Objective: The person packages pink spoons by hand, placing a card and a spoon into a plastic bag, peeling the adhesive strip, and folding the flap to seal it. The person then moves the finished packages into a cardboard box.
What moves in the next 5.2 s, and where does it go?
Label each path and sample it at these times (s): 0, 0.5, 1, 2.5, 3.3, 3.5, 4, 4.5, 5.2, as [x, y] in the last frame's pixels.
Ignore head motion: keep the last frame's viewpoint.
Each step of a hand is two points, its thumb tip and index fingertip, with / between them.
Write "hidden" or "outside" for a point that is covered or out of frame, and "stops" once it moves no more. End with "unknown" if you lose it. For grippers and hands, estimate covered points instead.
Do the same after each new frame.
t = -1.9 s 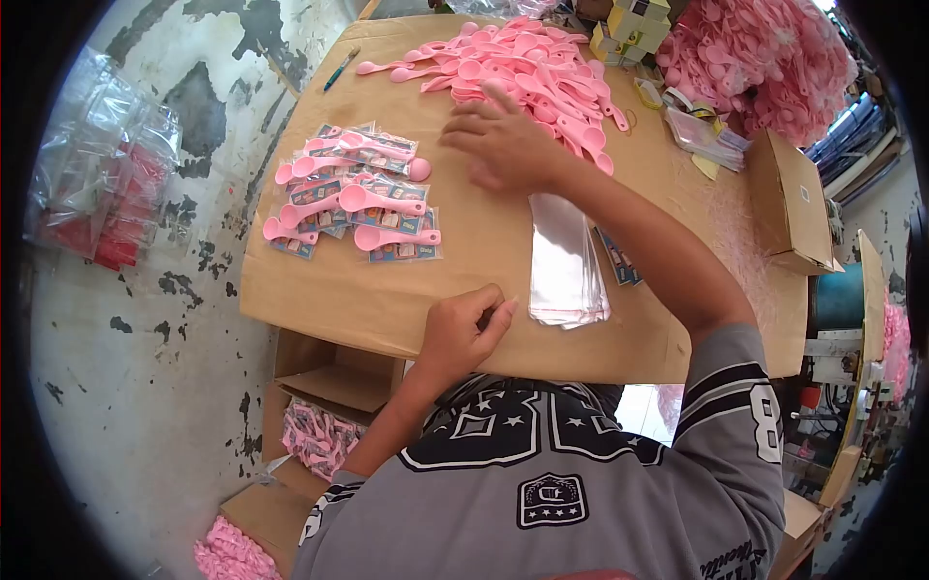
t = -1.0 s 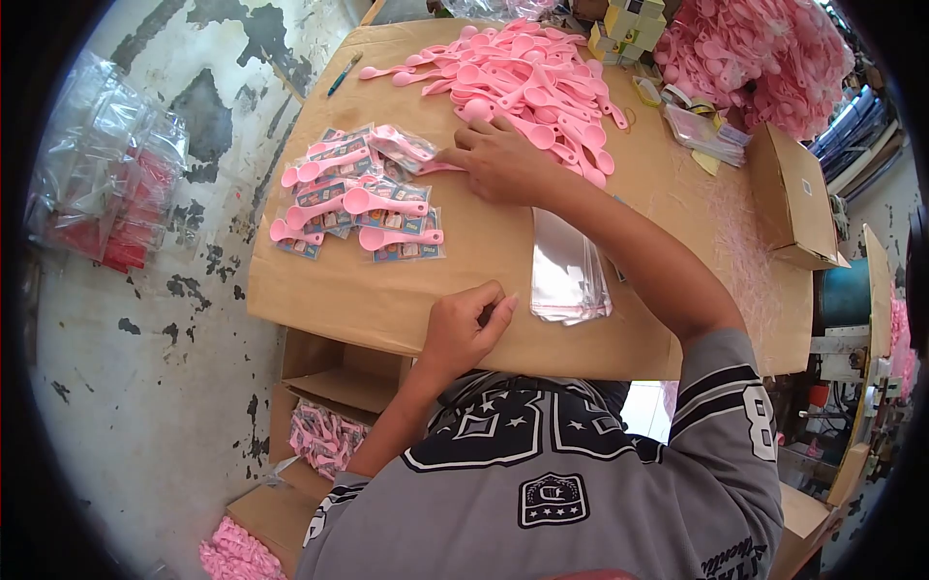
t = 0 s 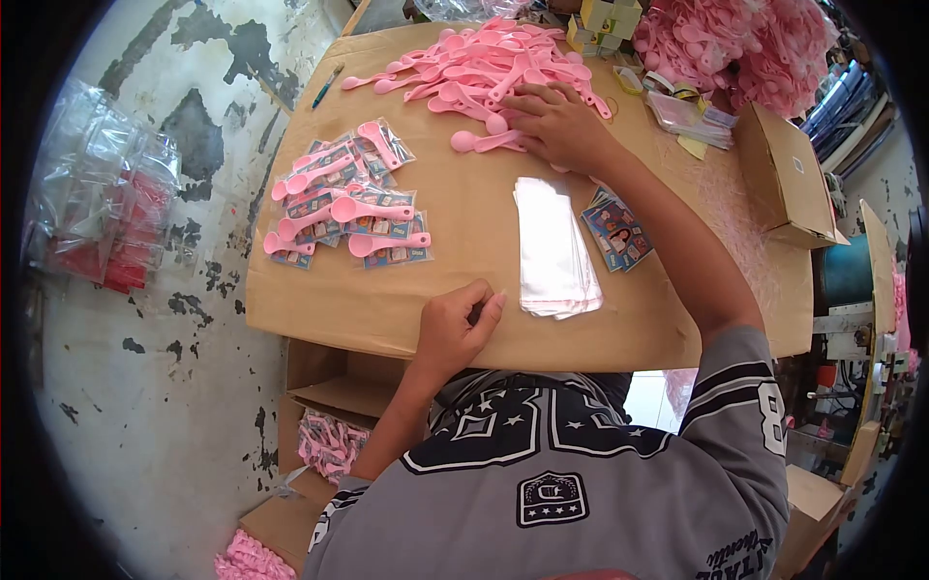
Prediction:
clear plastic bag: [550, 246] [550, 246] [529, 237] [514, 225] [540, 236] [536, 244] [558, 241] [550, 264] [488, 251]
blue picture card: [621, 236] [621, 236] [628, 235] [587, 234] [593, 245] [572, 265] [563, 229] [544, 260] [472, 239]
left hand: [501, 297]/[486, 312] [531, 251]/[498, 253] [507, 236]/[494, 234] [535, 233]/[534, 212] [543, 215]/[546, 199] [544, 218]/[548, 202] [571, 241]/[574, 219] [541, 224]/[537, 182] [452, 201]/[472, 197]
right hand: [522, 141]/[507, 118] [617, 196]/[607, 191] [634, 240]/[652, 237] [584, 251]/[586, 248] [608, 265]/[602, 245] [594, 276]/[589, 251] [593, 251]/[599, 241] [572, 273]/[576, 274] [577, 254]/[573, 241]

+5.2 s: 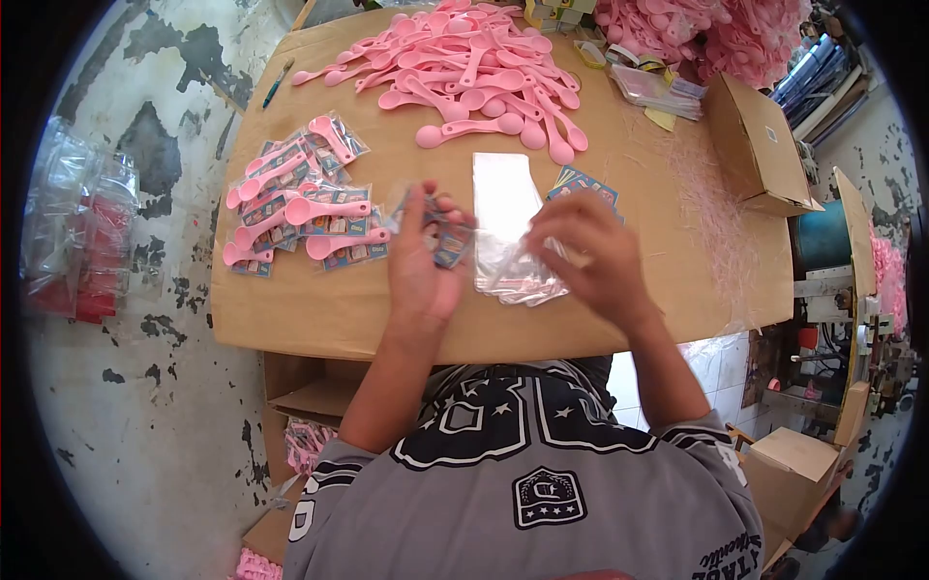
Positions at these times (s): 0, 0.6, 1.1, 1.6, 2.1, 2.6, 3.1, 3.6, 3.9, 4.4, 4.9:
clear plastic bag: [450, 242] [439, 240] [451, 222] [513, 238] [492, 242] [545, 224] [537, 248] [544, 257] [557, 257] [553, 258] [544, 270]
blue picture card: [433, 231] [416, 232] [418, 210] [495, 223] [474, 222] [542, 232] [530, 270] [535, 277] [550, 277] [542, 280] [540, 282]
pink plastic spoon: hidden [576, 118] [515, 230] [494, 219] [473, 217] [549, 205] [538, 235] [548, 257] [558, 263] [555, 247] [551, 248]
left hand: [408, 192]/[430, 186] [381, 197]/[410, 189] [375, 184]/[404, 165] [462, 188]/[499, 179] [452, 178]/[490, 170] [489, 186]/[516, 178] [548, 231]/[545, 187] [555, 262]/[548, 190] [560, 267]/[554, 207] [558, 253]/[554, 190] [553, 254]/[548, 209]
right hand: [546, 239]/[540, 225] [573, 91]/[574, 77] [566, 241]/[571, 235] [539, 262]/[561, 226] [576, 248]/[571, 221] [565, 237]/[566, 197] [585, 213]/[609, 174] [574, 205]/[577, 187] [615, 185]/[624, 172] [592, 203]/[600, 185] [664, 174]/[678, 167]

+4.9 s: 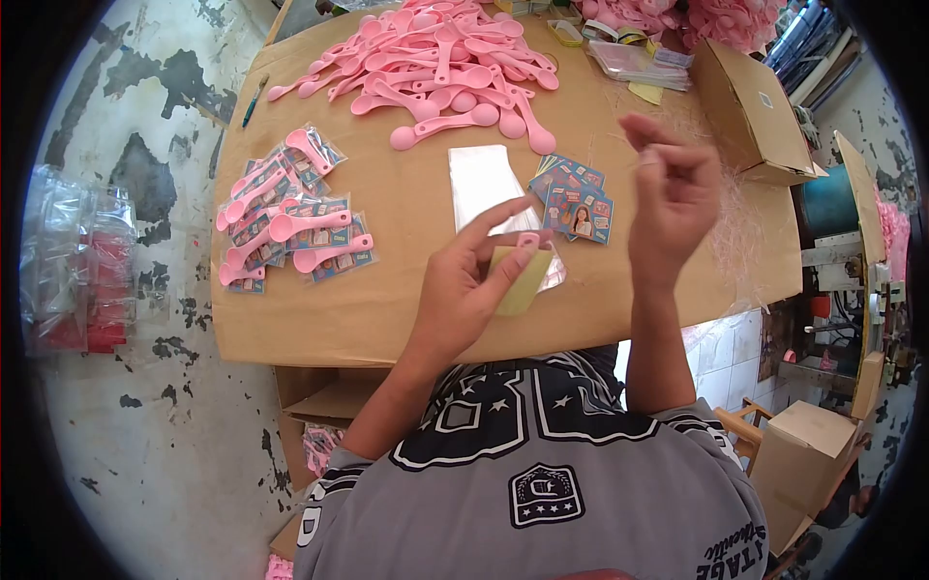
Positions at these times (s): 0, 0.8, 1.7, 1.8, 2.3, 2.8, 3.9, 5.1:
clear plastic bag: [521, 267] [527, 254] [518, 252] [465, 245] hidden hidden hidden hidden
blue picture card: [518, 280] [526, 261] [519, 260] [463, 251] hidden hidden hidden hidden
pink plastic spoon: [527, 244] [524, 228] [512, 243] [474, 234] hidden hidden hidden hidden
clear plastic bag: hidden [489, 209] [489, 209] [489, 209] [489, 209] [484, 219] [462, 257] [374, 215]
blue picture card: [579, 213] [579, 213] [579, 213] [579, 213] [576, 205] [582, 194] [503, 240] [477, 254]
left hand: [529, 250]/[522, 202] [502, 227]/[507, 206] [508, 271]/[517, 228] [471, 252]/[481, 216] [429, 230]/[412, 221] [448, 218]/[430, 222] [445, 226]/[448, 223] [367, 199]/[374, 192]
right hand: [642, 153]/[657, 145] [557, 222]/[545, 214] [554, 240]/[559, 196] [583, 219]/[592, 182] [591, 213]/[607, 188] [609, 192]/[612, 197] [519, 236]/[519, 248] [494, 253]/[500, 249]

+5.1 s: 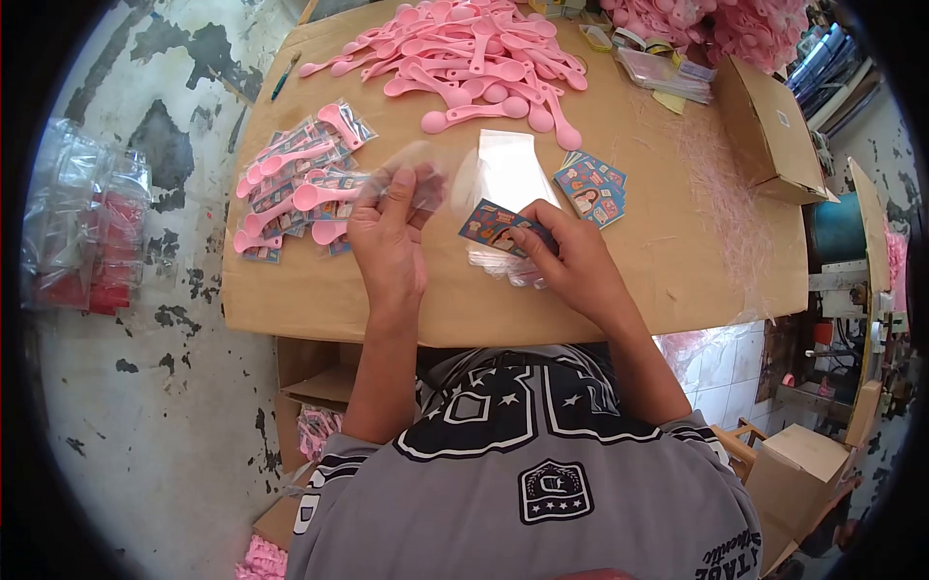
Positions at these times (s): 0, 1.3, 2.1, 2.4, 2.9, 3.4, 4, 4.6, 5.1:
clear plastic bag: [411, 181] [497, 191] [468, 258] [464, 225] [375, 197] [380, 182] [391, 187] [540, 222] [589, 281]
blue picture card: [507, 231] [500, 188] [460, 233] [459, 207] [382, 191] [389, 184] [375, 193] [453, 183] [537, 234]
pink plastic spoon: hidden hidden hidden hidden hidden [546, 86] [635, 143] [623, 229] [548, 245]
left hand: [400, 170]/[407, 166] [479, 182]/[481, 161] [449, 190]/[432, 130] [470, 187]/[484, 148] [374, 166]/[392, 151] [395, 173]/[416, 161] [348, 172]/[372, 152] [403, 158]/[423, 129] [485, 199]/[517, 166]
right hand: [519, 236]/[524, 233] [544, 207]/[547, 201] [500, 237]/[510, 237] [493, 226]/[511, 225] [548, 152]/[547, 138] [550, 94]/[541, 66] [668, 149]/[673, 146] [670, 238]/[675, 243] [596, 286]/[602, 268]

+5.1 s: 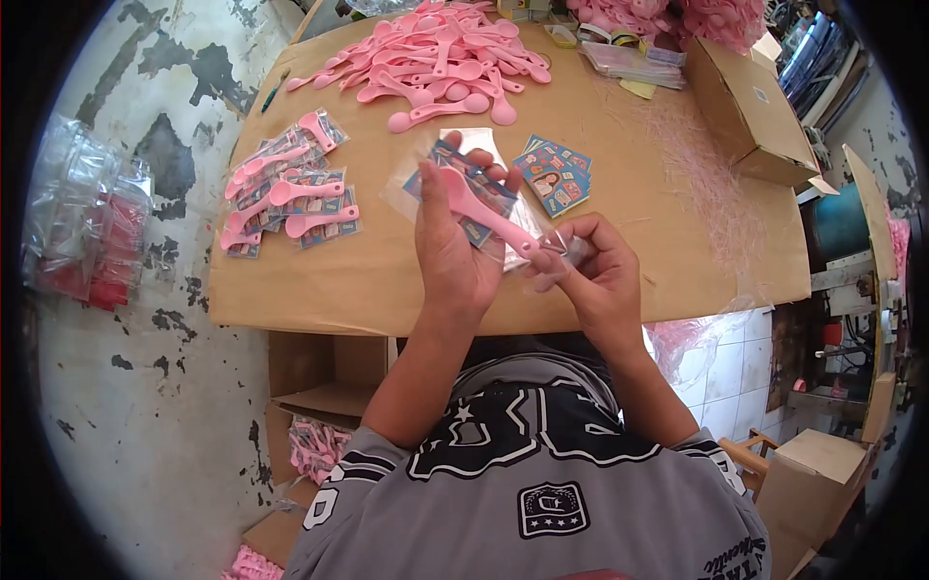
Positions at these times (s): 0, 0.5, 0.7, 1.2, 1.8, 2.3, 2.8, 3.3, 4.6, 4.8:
clear plastic bag: [491, 213] [480, 229] [483, 231] [528, 217] [523, 252] [521, 274] [511, 242] [519, 257] [319, 160] [319, 160]
blue picture card: [463, 194] [459, 207] [459, 203] [527, 226] [517, 280] [517, 285] [505, 258] [520, 265] [322, 163] [322, 163]
pink plastic spoon: [485, 212] [462, 199] [457, 196] [539, 181] [527, 243] [531, 254] [503, 221] [515, 228] [316, 159] [316, 159]
left hand: [415, 166]/[455, 141] [431, 177]/[460, 155] [427, 172]/[459, 153] [458, 180]/[482, 154] [527, 238]/[507, 171] [516, 255]/[501, 194] [499, 224]/[503, 192] [474, 222]/[486, 213] [435, 238]/[446, 209] [443, 233]/[442, 209]
right hand: [541, 253]/[551, 237] [520, 289]/[507, 261] [552, 221]/[533, 187] [530, 210]/[532, 166] [539, 187]/[537, 158] [583, 151]/[588, 141] [540, 210]/[532, 199] [534, 208]/[521, 209] [520, 219]/[524, 200] [505, 250]/[497, 228]

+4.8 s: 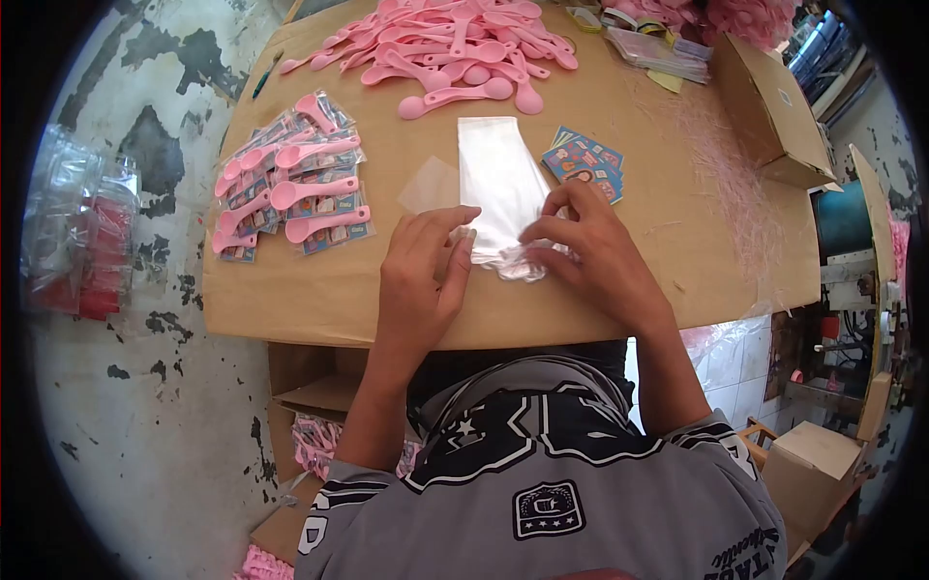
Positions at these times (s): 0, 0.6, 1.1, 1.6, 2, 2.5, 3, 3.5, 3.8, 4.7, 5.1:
clear plastic bag: [438, 197] [473, 244] [458, 229] [445, 224] [487, 226] [468, 233] [505, 254] [441, 226] [442, 241] [448, 279] [495, 260]
blue picture card: [585, 168] [585, 168] [589, 172] [526, 223] [502, 239] [480, 263] [471, 246] [408, 214] [406, 225] [422, 268] [484, 246]
pink plastic spoon: hidden hidden hidden hidden hidden hidden hidden hidden hidden [560, 59] [641, 93]
left hand: [473, 242]/[472, 213] [476, 243]/[501, 234] [472, 222]/[477, 194] [466, 226]/[467, 190] [480, 239]/[487, 203] [519, 275]/[511, 212] [459, 203]/[445, 137] [377, 179]/[399, 155] [373, 190]/[399, 166] [391, 232]/[415, 203] [454, 204]/[477, 179]
right hand: [539, 258]/[531, 234] [568, 214]/[575, 200] [618, 170]/[628, 177] [567, 220]/[558, 212] [556, 243]/[553, 229] [526, 268]/[525, 251] [506, 256]/[527, 254] [568, 256]/[561, 239] [621, 69]/[618, 56] [555, 64]/[565, 61] [645, 104]/[639, 115]

